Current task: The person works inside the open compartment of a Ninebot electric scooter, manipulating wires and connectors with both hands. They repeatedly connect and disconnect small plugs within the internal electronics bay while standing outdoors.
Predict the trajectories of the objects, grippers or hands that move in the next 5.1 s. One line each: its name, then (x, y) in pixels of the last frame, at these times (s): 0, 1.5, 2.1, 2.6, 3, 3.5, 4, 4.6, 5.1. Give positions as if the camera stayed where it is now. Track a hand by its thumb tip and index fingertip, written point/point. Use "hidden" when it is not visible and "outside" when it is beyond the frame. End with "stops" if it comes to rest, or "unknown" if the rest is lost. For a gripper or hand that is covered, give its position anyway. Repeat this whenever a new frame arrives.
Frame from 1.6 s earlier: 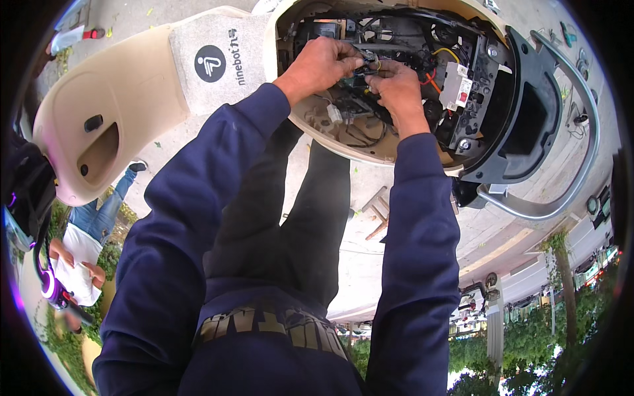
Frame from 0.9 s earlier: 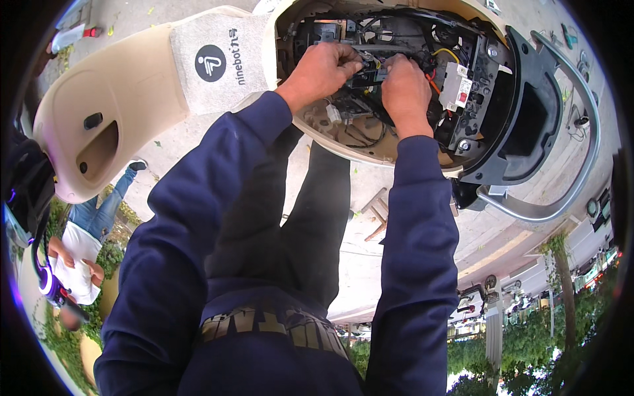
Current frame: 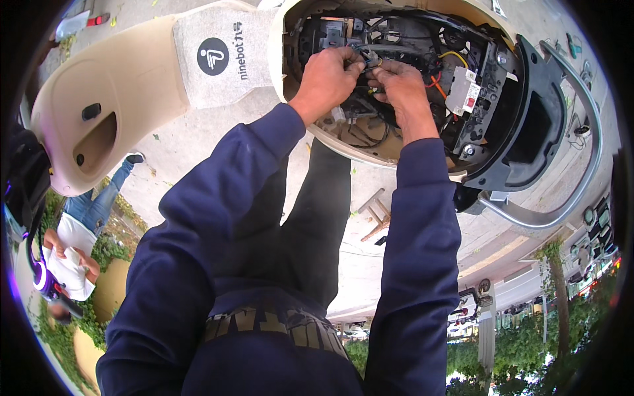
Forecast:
bundle of thin wires with small connectors: (369, 63) (370, 53) (363, 54) (357, 50) (356, 49) (357, 47) (359, 47) stops
left hand: (361, 65)/(354, 61) (359, 70)/(351, 56) (348, 60)/(344, 56) (341, 47)/(338, 48) (343, 47)/(341, 47) (344, 47)/(341, 45) (348, 50)/(347, 47) (355, 49)/(354, 44) (359, 48)/(357, 42)
right hand: (378, 68)/(373, 67) (387, 45)/(394, 50) (381, 46)/(382, 41) (381, 47)/(378, 38) (376, 47)/(373, 40) (369, 45)/(368, 39) (369, 45)/(368, 43) stops

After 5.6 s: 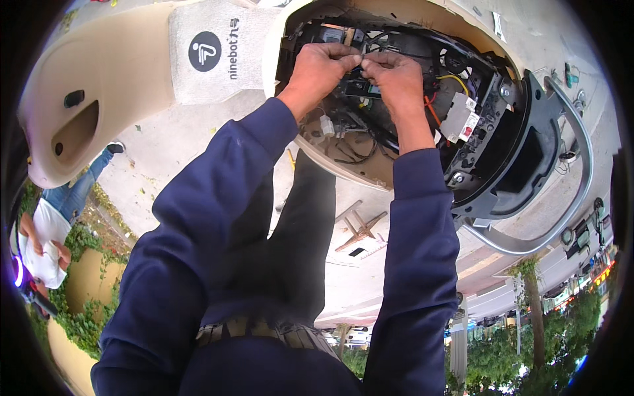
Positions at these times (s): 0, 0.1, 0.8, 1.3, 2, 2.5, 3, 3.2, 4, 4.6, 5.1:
bundle of thin wires with small connectors: (363, 57) (364, 58) (369, 57) (366, 57) (375, 59) (373, 66) (366, 66) (372, 66) (373, 55) (362, 51) (355, 55)
left hand: (358, 59)/(356, 54) (358, 59)/(356, 54) (362, 60)/(359, 57) (365, 63)/(361, 57) (364, 69)/(365, 65) (366, 72)/(365, 65) (364, 71)/(363, 64) (364, 70)/(362, 63) (365, 61)/(363, 56) (359, 56)/(360, 53) (337, 59)/(344, 54)
right hand: (365, 62)/(366, 60) (365, 63)/(367, 60) (374, 66)/(376, 55) (382, 69)/(381, 65) (391, 69)/(392, 62) (377, 73)/(386, 73) (381, 77)/(381, 71) (380, 69)/(390, 67) (382, 55)/(388, 55) (376, 61)/(379, 54) (374, 56)/(380, 66)

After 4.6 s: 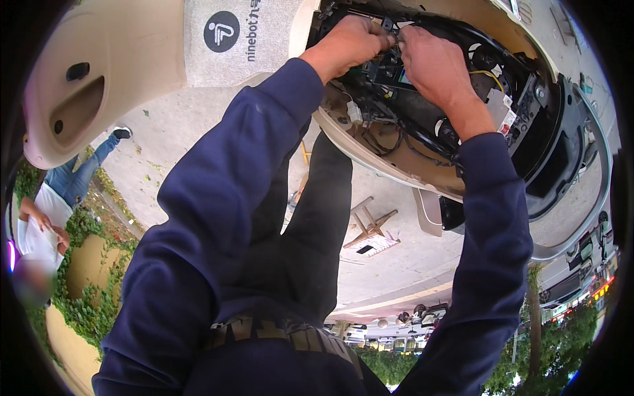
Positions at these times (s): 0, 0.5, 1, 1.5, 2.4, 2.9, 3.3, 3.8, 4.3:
bundle of thin wires with small connectors: (394, 39) (387, 43) (390, 46) (386, 45) (368, 39) (357, 29) stops
left hand: (391, 43)/(391, 41) (367, 45)/(374, 41) (368, 55)/(369, 53) (365, 56)/(365, 51) (356, 39)/(362, 38) (354, 27)/(362, 23) outside/(336, 7) outside/(339, 4) (358, 34)/(362, 35)
right hand: (409, 50)/(412, 43) (408, 45)/(414, 56) (409, 36)/(412, 49) (409, 26)/(411, 28) (286, 201)/(306, 200) (271, 204)/(292, 203) (269, 192)/(286, 190) (269, 191)/(278, 189) (282, 197)/(291, 194)

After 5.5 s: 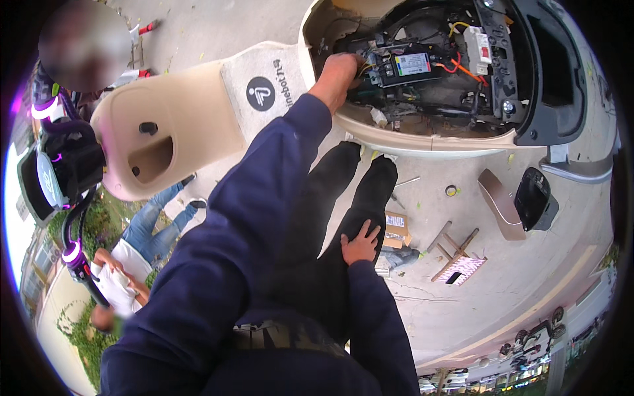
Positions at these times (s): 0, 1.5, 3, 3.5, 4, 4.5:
right hand: (345, 237)/(370, 221) (363, 239)/(387, 218) (362, 239)/(385, 218) stops

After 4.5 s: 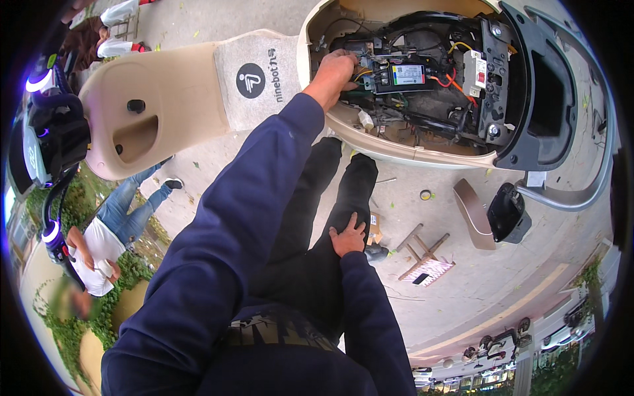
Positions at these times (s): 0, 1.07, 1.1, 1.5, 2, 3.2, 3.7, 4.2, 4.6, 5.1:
bundle of thin wires with small connectors: (359, 62) (376, 66) (375, 66) (376, 71) (376, 69) stops
left hand: (354, 61)/(358, 57) (368, 70)/(371, 68) (369, 71)/(371, 69) (371, 75)/(373, 71) stops
right hand: (332, 230)/(358, 213) (379, 70)/(377, 71) (378, 69)/(376, 70) (377, 72)/(377, 76) (381, 68)/(373, 74) (380, 67)/(386, 68) (385, 65)/(378, 70) (387, 64)/(393, 69) (390, 60)/(400, 64) (381, 64)/(390, 71)

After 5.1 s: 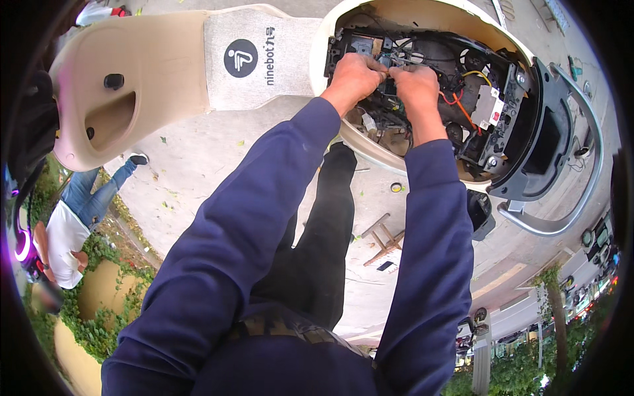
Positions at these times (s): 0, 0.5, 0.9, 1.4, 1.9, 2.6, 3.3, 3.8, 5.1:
left hand: (382, 75)/(382, 70) (376, 66)/(376, 63) (373, 76)/(373, 71) (375, 74)/(378, 68) (381, 77)/(377, 72) (379, 77)/(376, 73) (378, 69)/(381, 70) (380, 63)/(386, 68) (383, 80)/(377, 76)
right hand: (391, 69)/(398, 76) (427, 58)/(423, 67) (401, 72)/(401, 71) (400, 70)/(396, 75) (411, 74)/(402, 73) (387, 66)/(389, 71) (403, 67)/(397, 71) (402, 73)/(397, 75) (390, 79)/(390, 80)

